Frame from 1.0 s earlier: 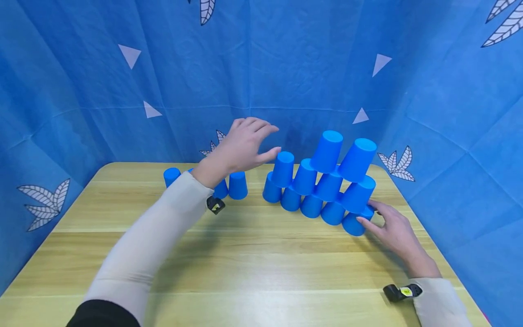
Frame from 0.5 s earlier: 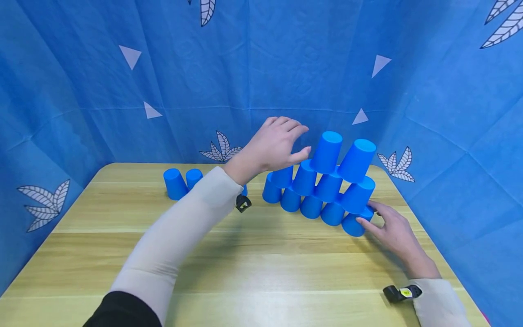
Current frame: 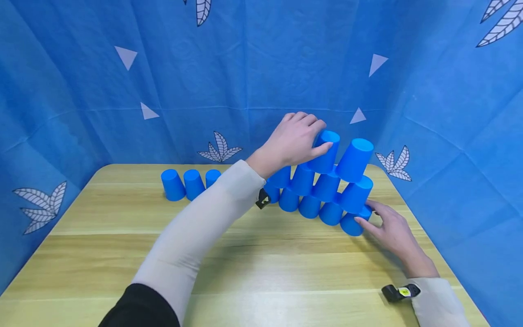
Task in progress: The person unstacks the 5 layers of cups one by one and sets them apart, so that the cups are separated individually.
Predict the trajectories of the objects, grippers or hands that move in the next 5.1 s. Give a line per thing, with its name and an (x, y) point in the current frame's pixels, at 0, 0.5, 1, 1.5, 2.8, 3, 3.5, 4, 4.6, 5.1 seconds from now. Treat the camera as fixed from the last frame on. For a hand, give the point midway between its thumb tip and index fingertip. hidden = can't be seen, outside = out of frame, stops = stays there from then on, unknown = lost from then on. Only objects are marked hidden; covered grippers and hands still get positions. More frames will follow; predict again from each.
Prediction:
blue plastic cup: (325, 153) (325, 153) (316, 148) (282, 144) (181, 152) (167, 153) (142, 159) (143, 173) (149, 184) (148, 185)
left hand: (329, 136) (339, 140) (328, 133) (293, 129) (187, 137) (171, 137) (147, 144) (148, 159) (157, 171) (157, 170)

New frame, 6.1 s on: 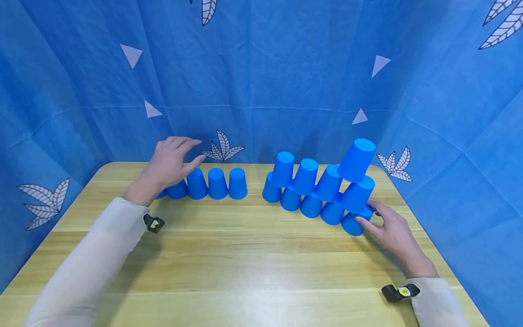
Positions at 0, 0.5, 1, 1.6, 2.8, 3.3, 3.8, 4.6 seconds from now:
blue plastic cup: (357, 160) (357, 160) (357, 160) (357, 160) (355, 158) (329, 157) (302, 162) (259, 179)
left hand: (205, 152) (248, 150) (291, 147) (335, 149) (369, 144) (342, 145) (314, 154) (269, 167)

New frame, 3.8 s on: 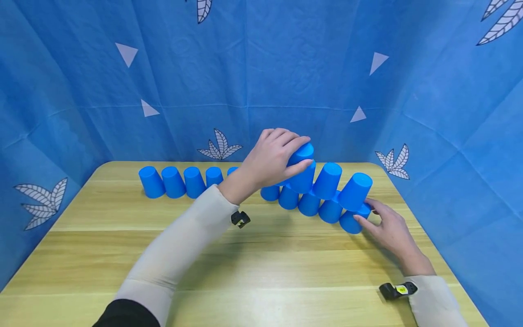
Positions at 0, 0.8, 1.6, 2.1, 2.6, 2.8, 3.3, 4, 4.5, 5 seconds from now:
blue plastic cup: (299, 161) (256, 178) (222, 189) (190, 192) (175, 192) (169, 194) (153, 198) (142, 200) stops
left hand: (311, 152) (266, 166) (230, 178) (197, 181) (180, 181) (174, 182) (156, 184) (145, 185) stops

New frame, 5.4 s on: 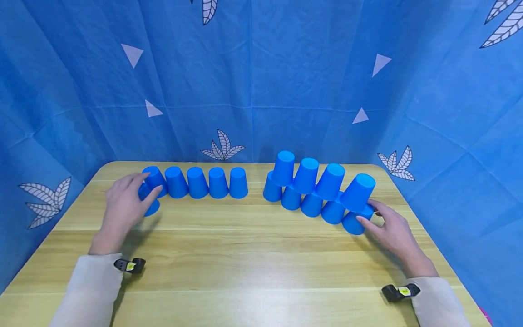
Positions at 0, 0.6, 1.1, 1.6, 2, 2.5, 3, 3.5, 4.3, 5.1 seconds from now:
blue plastic cup: (284, 168) (284, 168) (284, 168) (284, 168) (284, 168) (284, 169) (282, 167) (260, 174) (218, 191) (182, 195)
left hand: (158, 182) (192, 185) (228, 179) (260, 168) (280, 158) (294, 156) (290, 154) (267, 161) (224, 179) (185, 183)

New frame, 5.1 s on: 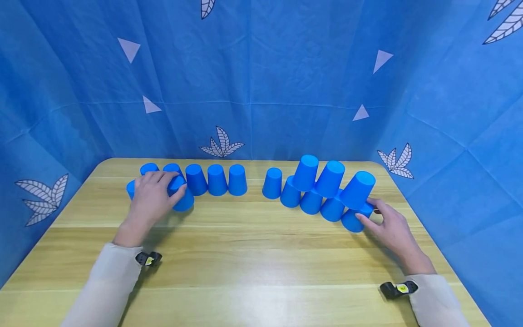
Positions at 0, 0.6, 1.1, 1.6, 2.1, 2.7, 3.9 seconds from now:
blue plastic cup: (181, 193) (167, 195) stops
left hand: (184, 180) (169, 182) (167, 183) (169, 181) (174, 179) (217, 173) (293, 159)

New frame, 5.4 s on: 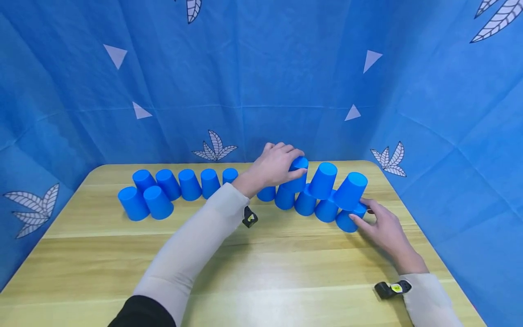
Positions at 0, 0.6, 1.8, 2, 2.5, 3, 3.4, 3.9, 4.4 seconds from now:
blue plastic cup: (297, 174) (270, 173) (219, 195) (210, 197) (194, 198) (184, 201) (180, 204) (183, 209) (183, 209)
left hand: (305, 163) (278, 162) (226, 182) (216, 185) (200, 186) (190, 188) (187, 189) (190, 188) (209, 188)

